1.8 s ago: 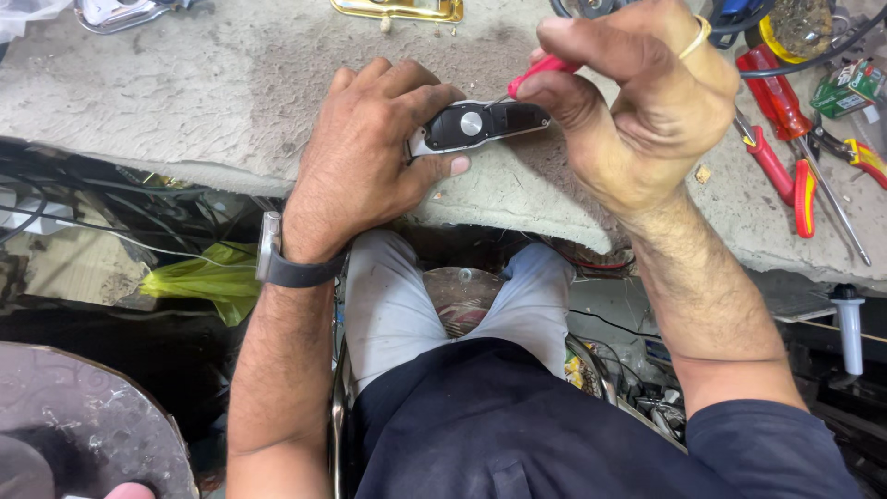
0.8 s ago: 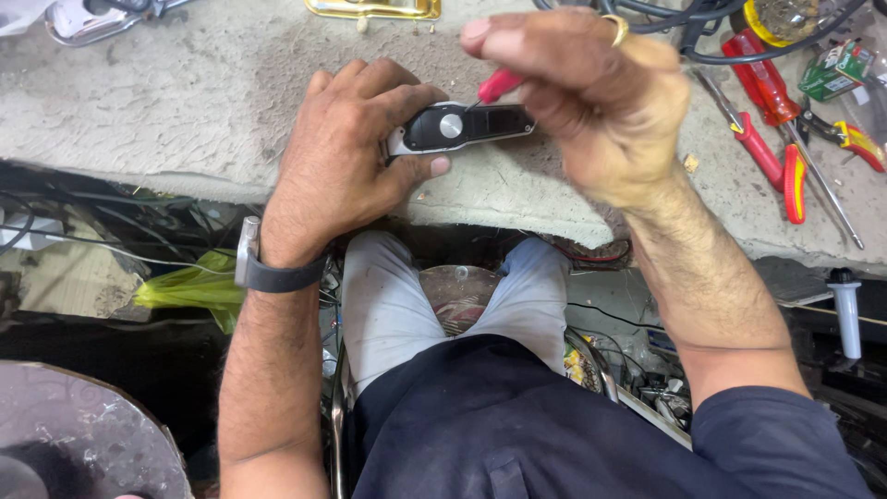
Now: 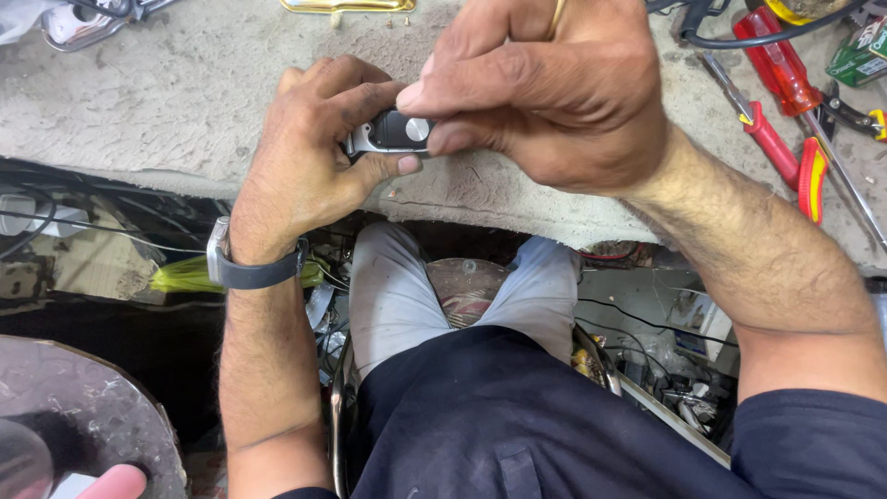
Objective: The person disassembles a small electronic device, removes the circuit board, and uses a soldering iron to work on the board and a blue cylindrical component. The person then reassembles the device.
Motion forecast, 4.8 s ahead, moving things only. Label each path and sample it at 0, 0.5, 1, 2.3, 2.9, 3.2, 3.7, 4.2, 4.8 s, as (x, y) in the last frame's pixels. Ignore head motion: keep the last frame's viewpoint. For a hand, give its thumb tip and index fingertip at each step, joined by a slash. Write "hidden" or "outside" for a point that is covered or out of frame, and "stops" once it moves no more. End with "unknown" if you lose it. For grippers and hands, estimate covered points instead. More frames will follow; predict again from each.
silver trimmer housing: (410, 137) (438, 122) (432, 121) (456, 118) (446, 124) (439, 121) (428, 117) (432, 108) (446, 108)
black cover with round silver button: (414, 130) (441, 119) (433, 120) (465, 115) (453, 119) (444, 116) (433, 112) (440, 98) (450, 100)
pink-handled screwdriver: (439, 107) (450, 109) (445, 73) (586, 97) (574, 70) (570, 62) (572, 79) (598, 64) (600, 92)
left hand: (424, 174)/(407, 94) (426, 162)/(418, 85) (423, 165)/(412, 88) (481, 148)/(461, 91) (472, 141)/(460, 100) (460, 138)/(461, 88) (445, 139)/(452, 80) (467, 132)/(453, 75) (471, 132)/(454, 83)
right hand: (438, 147)/(424, 103) (457, 144)/(449, 95) (471, 76)/(476, 21) (528, 119)/(543, 107) (510, 91)/(521, 90) (518, 75)/(516, 76) (508, 84)/(502, 91) (537, 67)/(530, 74) (591, 132)/(637, 80)

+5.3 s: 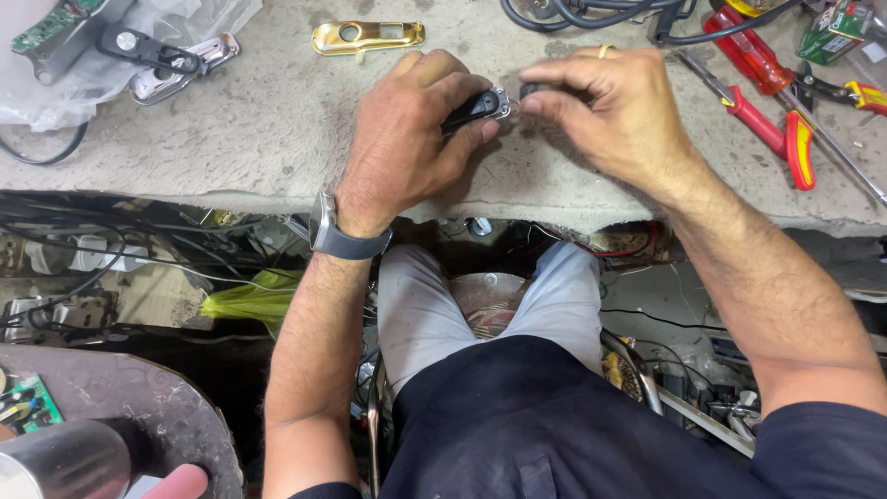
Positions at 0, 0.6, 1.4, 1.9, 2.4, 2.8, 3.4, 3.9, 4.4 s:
silver trimmer housing: (468, 115) (454, 132) (450, 128) (451, 119) (446, 120) (445, 123) (439, 124) (437, 124) (447, 123)
black cover with round silver button: (471, 107) (454, 114) (459, 108) (459, 35) (448, 56) stops
green circuit board with blue battery: hidden hidden hidden (484, 109) (478, 111) (476, 112) (474, 102) (476, 101) (504, 92)
small black plastic end cap: (529, 91) hidden hidden hidden hidden (515, 47) stops
left hand: (491, 134)/(481, 91) (449, 152)/(424, 56) (452, 148)/(418, 46) (448, 149)/(388, 25) (444, 149)/(377, 32) (442, 149)/(383, 42) (438, 150)/(397, 50) (441, 155)/(422, 66) (440, 153)/(413, 53)
right hand: (529, 102)/(526, 75) (485, 142)/(472, 92) (484, 122)/(481, 86) (492, 64)/(490, 27) (516, 69)/(510, 41) (500, 127)/(500, 89) (489, 111)/(492, 74) (478, 118)/(470, 83) (511, 103)/(521, 53)

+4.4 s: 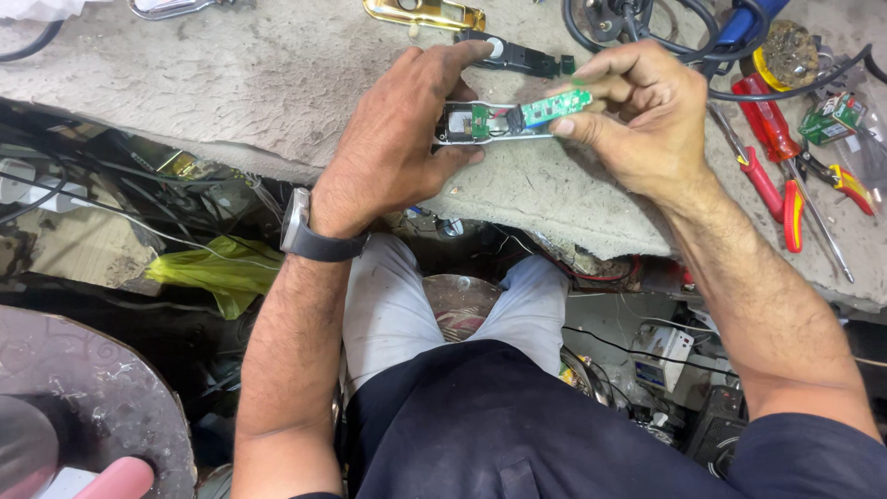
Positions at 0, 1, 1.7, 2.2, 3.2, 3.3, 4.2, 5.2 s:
green circuit board with blue battery: (554, 107) (553, 128) (553, 132) (554, 139) (550, 139) (550, 140) (548, 141) (542, 138)
left hand: (474, 152)/(483, 45) (474, 156)/(483, 38) (475, 159)/(479, 38) (473, 161)/(487, 58) (476, 165)/(467, 142) (475, 161)/(468, 141) (472, 156)/(459, 152) (468, 160)/(465, 143)
right hand: (559, 119)/(581, 72) (543, 152)/(556, 109) (541, 152)/(569, 118) (539, 155)/(577, 116) (535, 159)/(568, 119) (536, 157)/(570, 121) (535, 160)/(567, 119) (529, 162)/(563, 123)

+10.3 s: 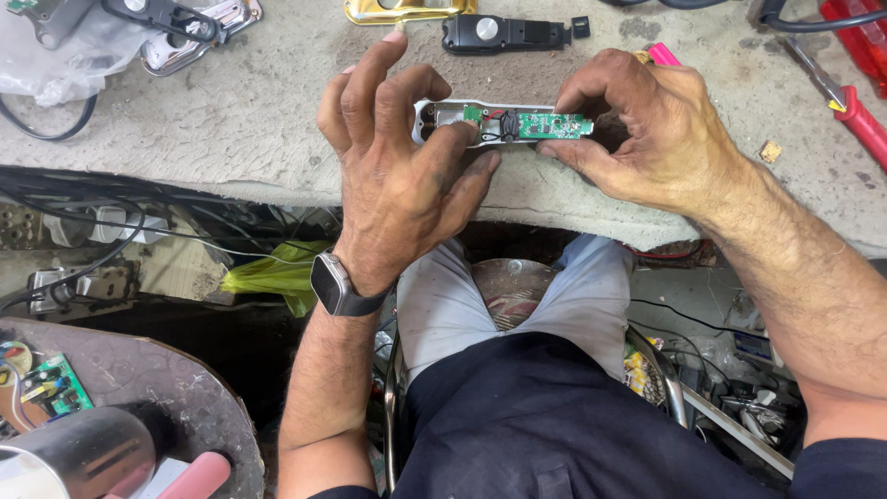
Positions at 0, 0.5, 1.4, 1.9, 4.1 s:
green circuit board with blue battery: (553, 126) (556, 125) (549, 97) (549, 130) (558, 118)
left hand: (488, 161)/(468, 138) (490, 160)/(471, 141) (476, 150)/(466, 140) (464, 153)/(458, 142) unknown
right hand: (549, 150)/(574, 100) (547, 148)/(572, 94) (553, 118)/(579, 85) (559, 150)/(571, 129) (566, 144)/(582, 104)

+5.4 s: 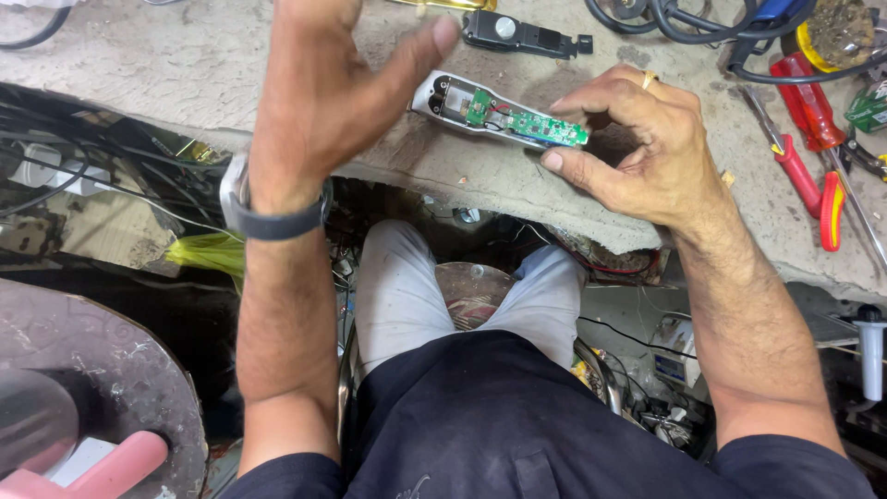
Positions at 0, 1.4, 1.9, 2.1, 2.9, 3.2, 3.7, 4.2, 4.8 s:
silver trimmer housing: (489, 114) (480, 115) (477, 119) (473, 117) (467, 120) (466, 117) (465, 119) (464, 121) (455, 121)
green circuit board with blue battery: (549, 129) (549, 121) (549, 126) (538, 130) (532, 123) (531, 119) (533, 118) (512, 145) (519, 135)
right hand: (545, 160)/(565, 113) (535, 154)/(552, 112) (512, 148)/(524, 112) (501, 142)/(514, 105) (488, 126)/(506, 110) (493, 126)/(510, 114) (495, 125)/(511, 110) (473, 143)/(502, 128) (503, 156)/(521, 121)

